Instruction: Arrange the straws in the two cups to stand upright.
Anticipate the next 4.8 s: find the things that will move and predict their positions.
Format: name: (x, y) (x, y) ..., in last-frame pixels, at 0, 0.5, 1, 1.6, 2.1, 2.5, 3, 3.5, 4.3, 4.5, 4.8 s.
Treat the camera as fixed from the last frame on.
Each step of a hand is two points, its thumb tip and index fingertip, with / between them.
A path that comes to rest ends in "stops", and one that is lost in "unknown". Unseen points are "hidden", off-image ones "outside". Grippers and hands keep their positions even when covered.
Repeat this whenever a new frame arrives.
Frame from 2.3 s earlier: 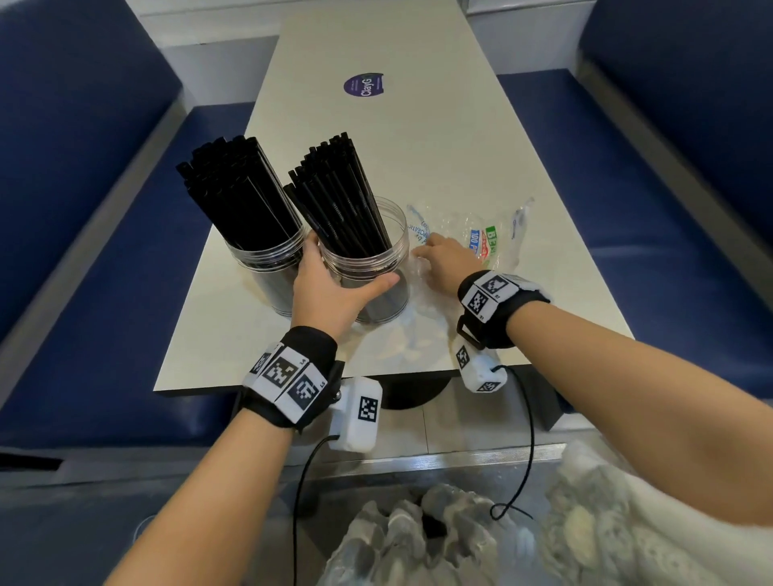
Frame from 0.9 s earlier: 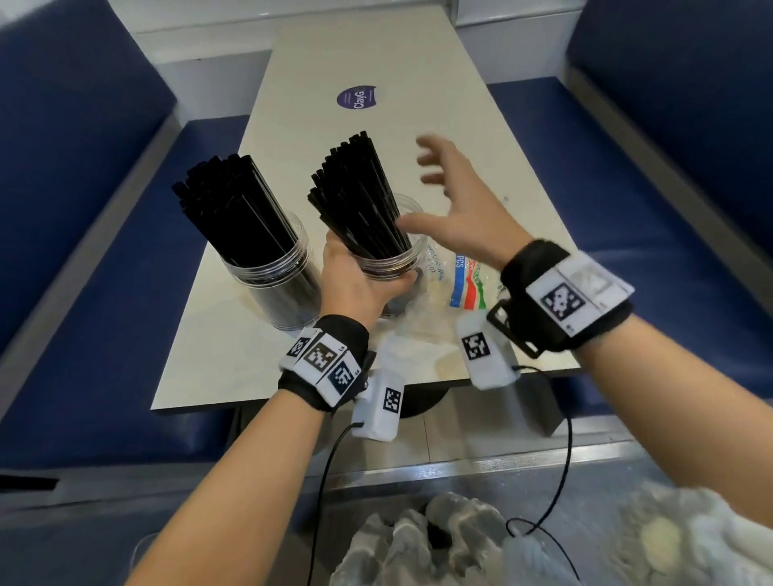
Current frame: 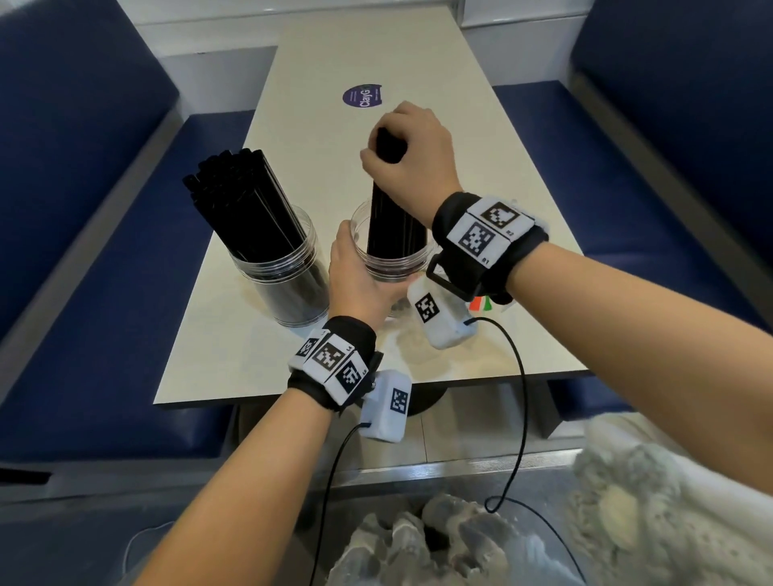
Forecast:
clear plastic cup: (394, 263) (398, 264) (397, 261) (395, 258) (380, 255) (381, 254) (380, 252) (370, 250) (360, 260) stops
bundle of thin black straws: (394, 205) (401, 208) (404, 206) (404, 211) (386, 211) (389, 211) (388, 208) (379, 207) (364, 218) stops
left hand: (417, 268)/(350, 222) (420, 270)/(354, 219) (420, 267)/(354, 218) (418, 271)/(352, 219) (404, 265)/(339, 220) (409, 265)/(337, 220) (414, 260)/(341, 218) (397, 261)/(323, 215) (388, 271)/(311, 246) (374, 291)/(326, 288) (303, 286)/(222, 273)
right hand: (366, 144)/(369, 148) (375, 158)/(366, 128) (400, 144)/(403, 141) (399, 133)/(386, 141) (350, 156)/(347, 137) (380, 138)/(378, 146) (380, 138)/(381, 146) (375, 125)/(374, 143) (338, 142)/(356, 171) (344, 144)/(356, 169) (328, 153)/(328, 148)

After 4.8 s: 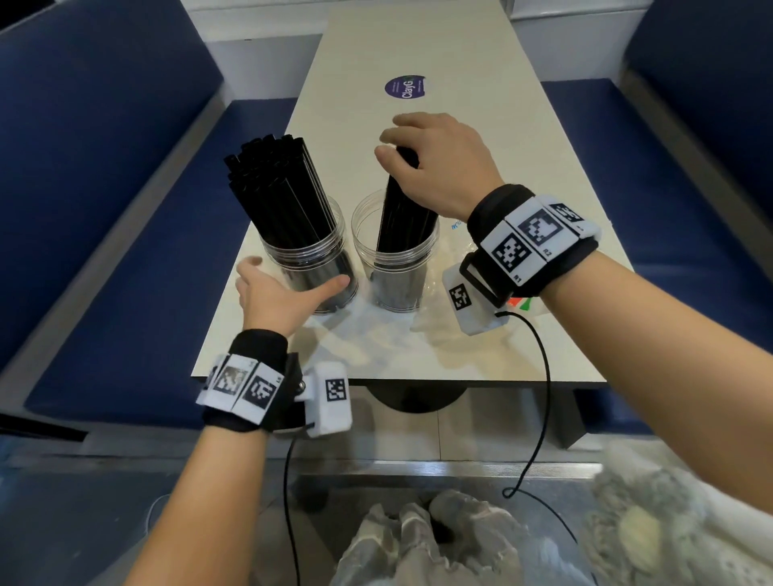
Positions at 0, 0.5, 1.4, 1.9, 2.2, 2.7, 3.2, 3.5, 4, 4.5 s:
clear plastic cup: (310, 261) (310, 263) (258, 287) (248, 279) (248, 279) (273, 282) (276, 273) (280, 271) (284, 274) (288, 275)
bundle of thin black straws: (406, 208) (399, 211) (401, 182) stops
bundle of thick black straws: (281, 193) (282, 193) (248, 232) (249, 233) (261, 234) (280, 240) (280, 233) (280, 233) (283, 234) (287, 233)
left hand: (342, 273)/(264, 255) (339, 264)/(265, 224) (291, 296)/(218, 235) (282, 294)/(210, 231) (285, 295)/(213, 231) (305, 293)/(237, 238) (314, 278)/(236, 232) (319, 278)/(245, 232) (321, 279)/(255, 241) (326, 276)/(257, 236)
right hand: (380, 142)/(378, 137) (367, 142)/(371, 122) (199, 187)/(214, 189) (229, 170)/(231, 181) (246, 166)/(239, 180) (266, 175)/(265, 186) (246, 165)/(257, 169) (244, 161)/(257, 169) (236, 177)/(258, 175) (244, 167)/(264, 160)

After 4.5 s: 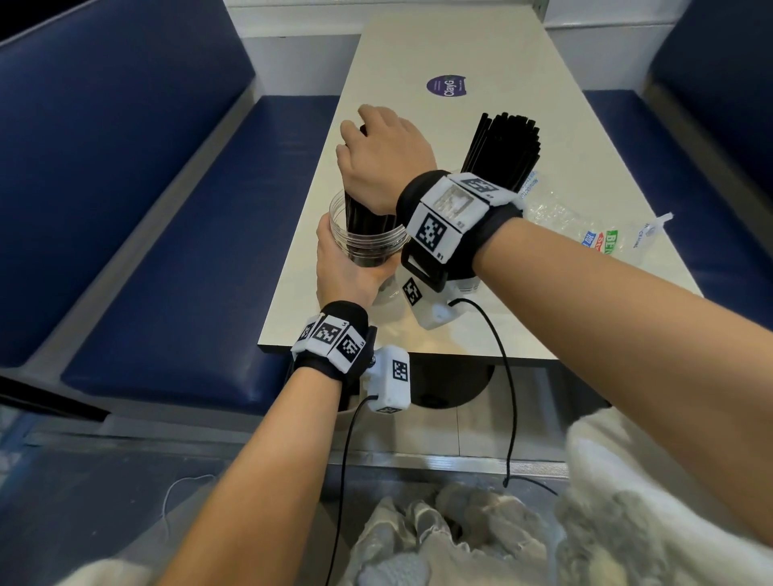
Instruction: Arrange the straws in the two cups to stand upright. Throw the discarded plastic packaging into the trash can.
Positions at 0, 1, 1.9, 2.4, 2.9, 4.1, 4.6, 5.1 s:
clear plastic cup: (368, 246) (383, 247) (385, 245) (383, 240) (384, 244) (398, 245) stops
bundle of thick black straws: (366, 208) (380, 205) (384, 198) (378, 192) (379, 171) (389, 172) stops
clear printed plastic packaging: (586, 226) (586, 226) (586, 226) (586, 226) (586, 226) (582, 255) (627, 271) (647, 304)
left hand: (405, 249)/(334, 211) (406, 257)/(342, 211) (411, 253)/(350, 211) (405, 249)/(353, 207) (413, 248)/(351, 196) (495, 243)/(488, 210) (497, 243)/(489, 216) (499, 235)/(482, 212)
right hand: (344, 139)/(354, 136) (357, 146)/(357, 137) (358, 149)/(345, 131) (350, 141)/(345, 128) (412, 172)/(413, 130) (553, 306)/(534, 283) (601, 304)/(583, 279) (652, 323)/(616, 310)

